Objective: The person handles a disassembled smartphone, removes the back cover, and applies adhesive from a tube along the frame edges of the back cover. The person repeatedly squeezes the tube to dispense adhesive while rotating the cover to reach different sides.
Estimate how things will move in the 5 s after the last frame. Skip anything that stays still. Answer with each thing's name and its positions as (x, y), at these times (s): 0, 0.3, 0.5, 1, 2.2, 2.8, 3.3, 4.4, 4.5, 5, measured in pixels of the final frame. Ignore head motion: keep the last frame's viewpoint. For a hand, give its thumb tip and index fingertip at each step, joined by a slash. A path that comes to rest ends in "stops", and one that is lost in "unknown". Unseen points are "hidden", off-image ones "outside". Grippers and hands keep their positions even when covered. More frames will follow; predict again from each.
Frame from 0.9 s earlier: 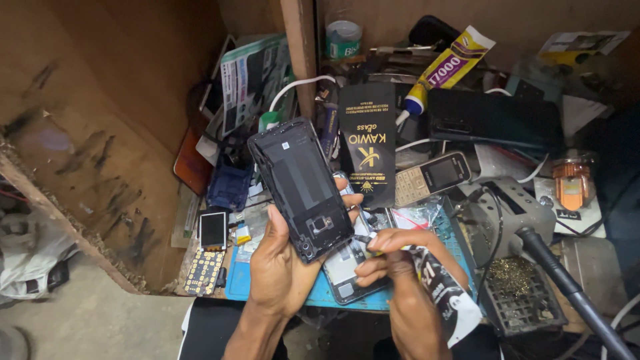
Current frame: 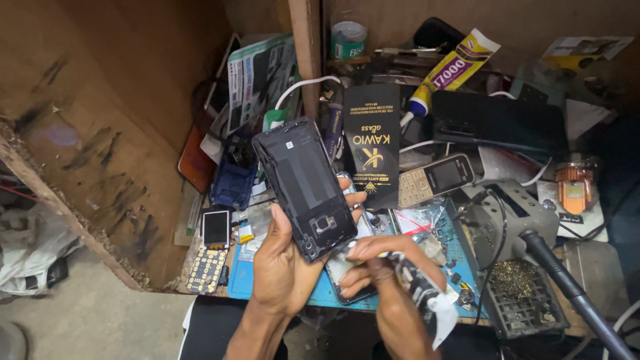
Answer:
black smartphone back cover: (304, 190) (305, 189) (303, 190) (303, 190) (305, 188) (307, 188) (307, 189) (340, 202) stops
black and white G-21 adhesive tube: (422, 293) (433, 291) (417, 293) (427, 290) (427, 288) (424, 289) (442, 283) (454, 291) (456, 291) (451, 291)
left hand: (271, 201)/(325, 175) (272, 201)/(326, 174) (271, 200)/(324, 175) (270, 201)/(324, 174) (272, 200)/(325, 174) (274, 201)/(327, 175) (274, 200)/(328, 176) (304, 211)/(344, 186) (307, 209)/(344, 189) (309, 214)/(348, 189)
right hand: (372, 251)/(364, 252) (381, 248)/(372, 248) (373, 250)/(363, 250) (371, 253)/(360, 250) (378, 250)/(368, 244) (378, 251)/(367, 245) (396, 243)/(386, 236) (404, 241)/(396, 232) stops

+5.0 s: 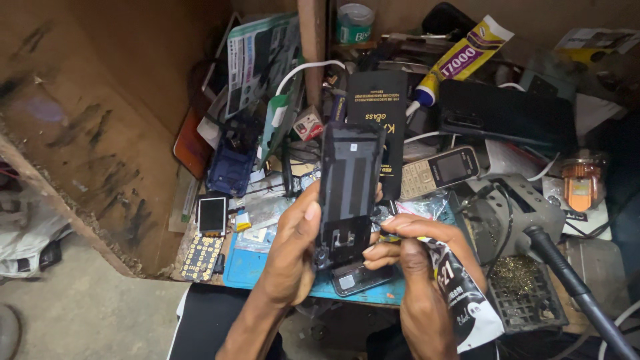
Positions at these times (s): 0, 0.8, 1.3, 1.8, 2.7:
black smartphone back cover: (349, 195) (360, 208) (357, 205) (372, 224) (372, 228)
black and white G-21 adhesive tube: (457, 288) (465, 287) (468, 288) (502, 289) (509, 291)
left hand: (313, 204)/(353, 179) (329, 221)/(360, 186) (324, 215)/(358, 187) (337, 233)/(375, 215) (339, 236)/(375, 215)
right hand: (409, 236)/(402, 226) (425, 235)/(416, 220) (415, 238)/(405, 227) (475, 230)/(469, 209) (468, 227)/(466, 224)

